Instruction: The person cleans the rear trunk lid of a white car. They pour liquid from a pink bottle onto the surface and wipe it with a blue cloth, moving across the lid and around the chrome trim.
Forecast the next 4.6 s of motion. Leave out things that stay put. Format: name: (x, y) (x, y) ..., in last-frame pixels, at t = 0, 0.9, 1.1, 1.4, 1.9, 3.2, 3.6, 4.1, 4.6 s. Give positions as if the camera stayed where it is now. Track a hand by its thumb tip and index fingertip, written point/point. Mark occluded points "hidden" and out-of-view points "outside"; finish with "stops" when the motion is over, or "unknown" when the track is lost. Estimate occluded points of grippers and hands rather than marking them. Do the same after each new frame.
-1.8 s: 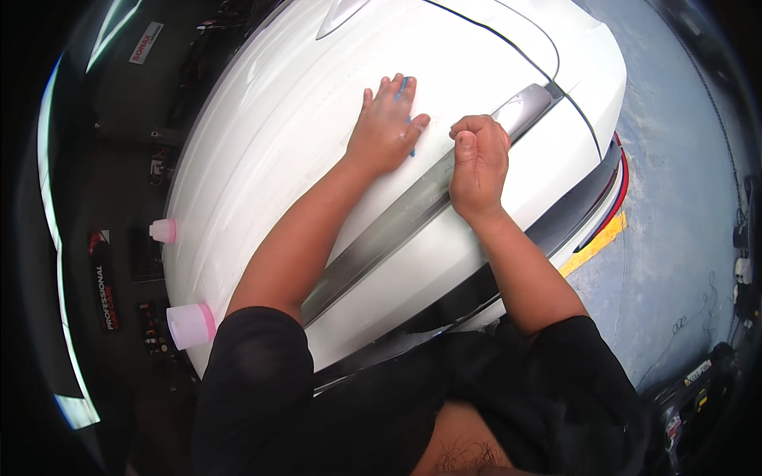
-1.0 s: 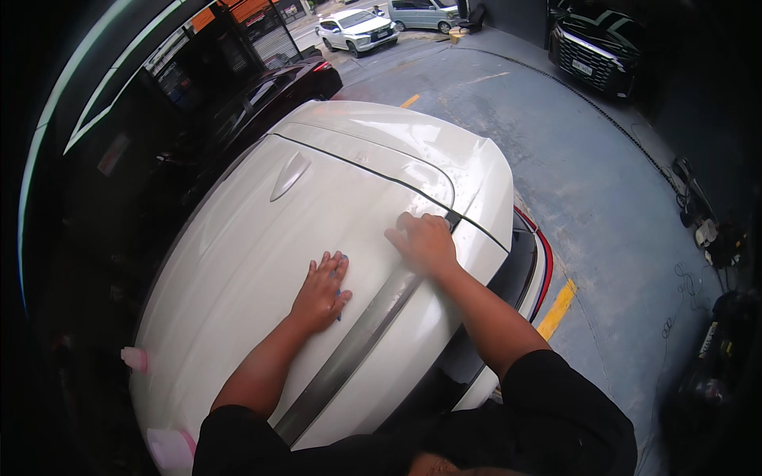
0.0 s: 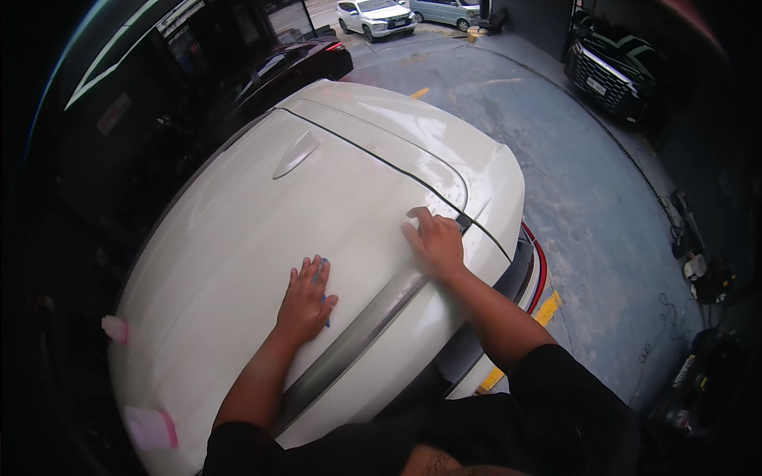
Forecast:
blue cleaning clay (cloth-like pad): (321, 281) (209, 402) (284, 310) (418, 173) (203, 410) (292, 215) (359, 176) (373, 184) (322, 189)
left hand: (334, 299)/(324, 265) (221, 399)/(204, 380) (302, 320)/(286, 289) (425, 197)/(415, 169) (197, 387)/(181, 383) (301, 212)/(283, 193) (366, 162)/(357, 142) (380, 186)/(376, 160) (339, 182)/(325, 159)
right hand: (403, 225)/(413, 217) (405, 219)/(419, 199) (404, 221)/(416, 201) (400, 219)/(407, 199) (405, 221)/(414, 203) (404, 227)/(413, 217) (401, 235)/(408, 224) stops

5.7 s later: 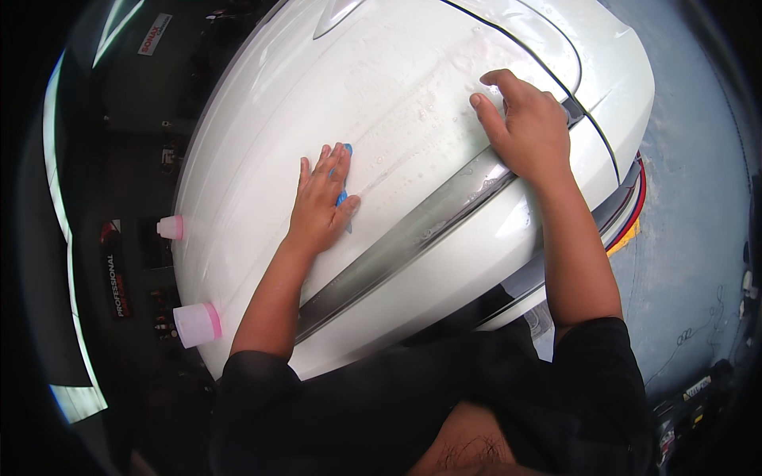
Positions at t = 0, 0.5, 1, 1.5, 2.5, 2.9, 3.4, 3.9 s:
blue cleaning clay (cloth-like pad): (342, 190) (390, 133) (444, 111) (391, 129) (413, 92) (425, 59) (399, 71) hidden
left hand: (364, 192)/(351, 144) (391, 139)/(393, 100) (447, 90)/(443, 58) (306, 198)/(283, 170) (255, 242)/(239, 218) (256, 244)/(241, 221) (228, 243)/(214, 226) (216, 263)/(204, 250)
right hand: (481, 99)/(494, 85) (485, 92)/(496, 75) (477, 91)/(489, 71) (432, 128)/(451, 73) (398, 122)/(412, 72) (405, 84)/(433, 40) (383, 73)/(410, 55) (229, 216)/(240, 199)

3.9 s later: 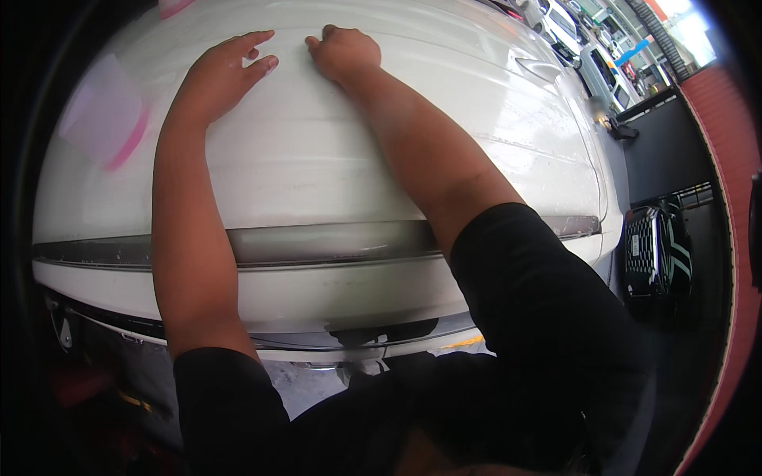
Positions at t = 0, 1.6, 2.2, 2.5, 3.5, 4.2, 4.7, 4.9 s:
left hand: (268, 57)/(264, 31) (259, 112)/(260, 70) (221, 122)/(222, 92) (246, 112)/(252, 80) (224, 115)/(233, 85) (232, 121)/(241, 89) (236, 114)/(249, 84) (217, 121)/(234, 89)
right hand: (320, 44)/(337, 48) (517, 86)/(521, 88) (315, 68)/(325, 67) (484, 81)/(494, 84) (448, 90)/(457, 88) (500, 91)/(508, 95) (478, 103)/(490, 104) (289, 102)/(305, 98)

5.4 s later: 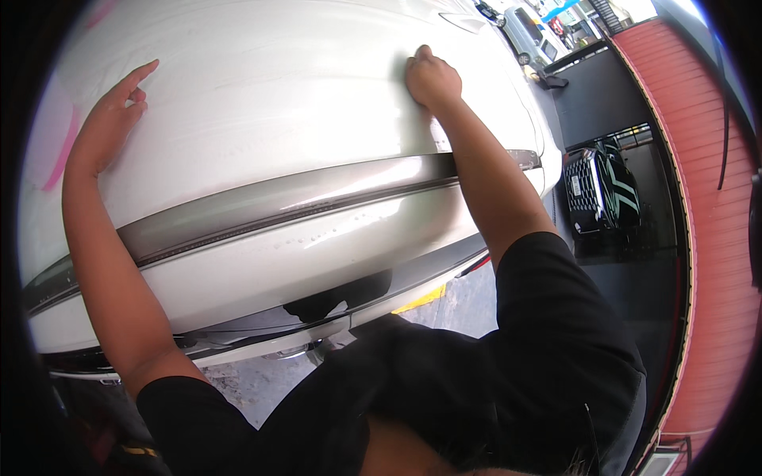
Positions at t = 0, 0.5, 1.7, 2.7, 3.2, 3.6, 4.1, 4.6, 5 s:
blue cleaning clay (cloth-like pad): hidden (432, 74) (296, 68) (459, 91) (486, 100) (502, 106) (366, 107) (491, 125) (455, 123)
left hand: (137, 103)/(153, 64) (104, 134)/(119, 89) (105, 119)/(119, 79) (85, 140)/(95, 98) (88, 133)/(97, 94) (90, 140)/(96, 101) (82, 146)/(86, 111) (82, 139)/(86, 101) (93, 147)/(93, 115)
right hand: (413, 61)/(420, 68) (438, 73)/(441, 73) (317, 71)/(319, 68) (465, 91)/(467, 90) (328, 84)/(323, 82) (507, 104)/(509, 103) (382, 113)/(390, 109) (499, 131)/(503, 126) (350, 143)/(338, 135)

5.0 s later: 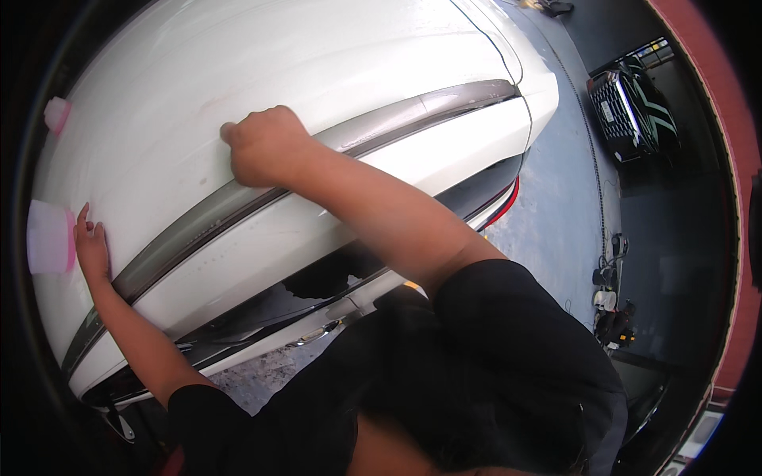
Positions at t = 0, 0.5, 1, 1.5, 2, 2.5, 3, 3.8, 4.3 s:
blue cleaning clay (cloth-like pad): (387, 76) (305, 108) (154, 201) (120, 232) (128, 227) (158, 187) (108, 225) (110, 228) (140, 232)
left hand: (95, 226)/(86, 204) (94, 224)/(83, 213) (117, 198)/(107, 192) (123, 221)/(118, 224) (129, 215)/(119, 221) (161, 178)/(149, 180) (123, 215)/(99, 233) (116, 232)/(109, 230) (144, 239)/(140, 233)
right hand: (250, 152)/(246, 146) (302, 111)/(314, 102) (195, 192)/(186, 159) (412, 74)/(419, 70) (410, 73)/(418, 68) (418, 68)/(423, 65) (424, 65)/(430, 63) (435, 60)/(440, 57) (431, 65)/(436, 55)

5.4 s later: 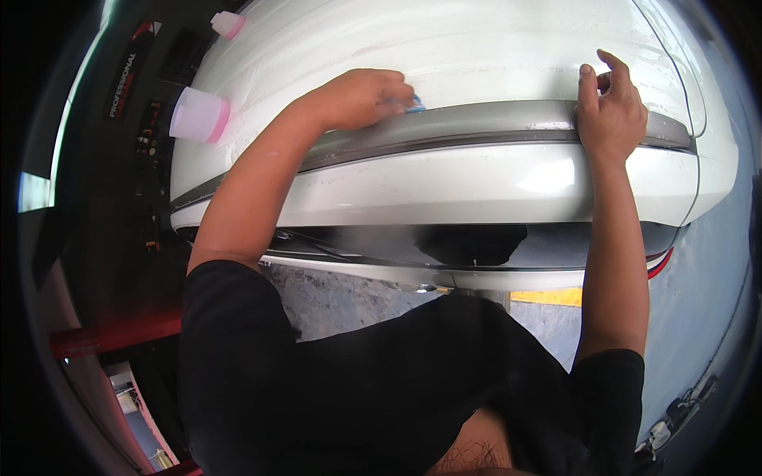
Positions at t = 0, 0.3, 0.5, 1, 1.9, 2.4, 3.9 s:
blue cleaning clay (cloth-like pad): (412, 105) (497, 94) (469, 93) (401, 97) (402, 105) (528, 90) (528, 73)
left hand: (400, 110)/(405, 106) (485, 95)/(493, 92) (634, 102)/(637, 99) (393, 106)/(395, 104) (395, 112)/(400, 108) (518, 92)/(521, 89) (514, 77)/(512, 71)
right hand: (585, 70)/(599, 56) (591, 64)/(633, 50) (647, 87)/(682, 87) (659, 85)/(681, 86) (642, 69)/(671, 74) (639, 70)/(667, 71) (633, 68)/(657, 61)

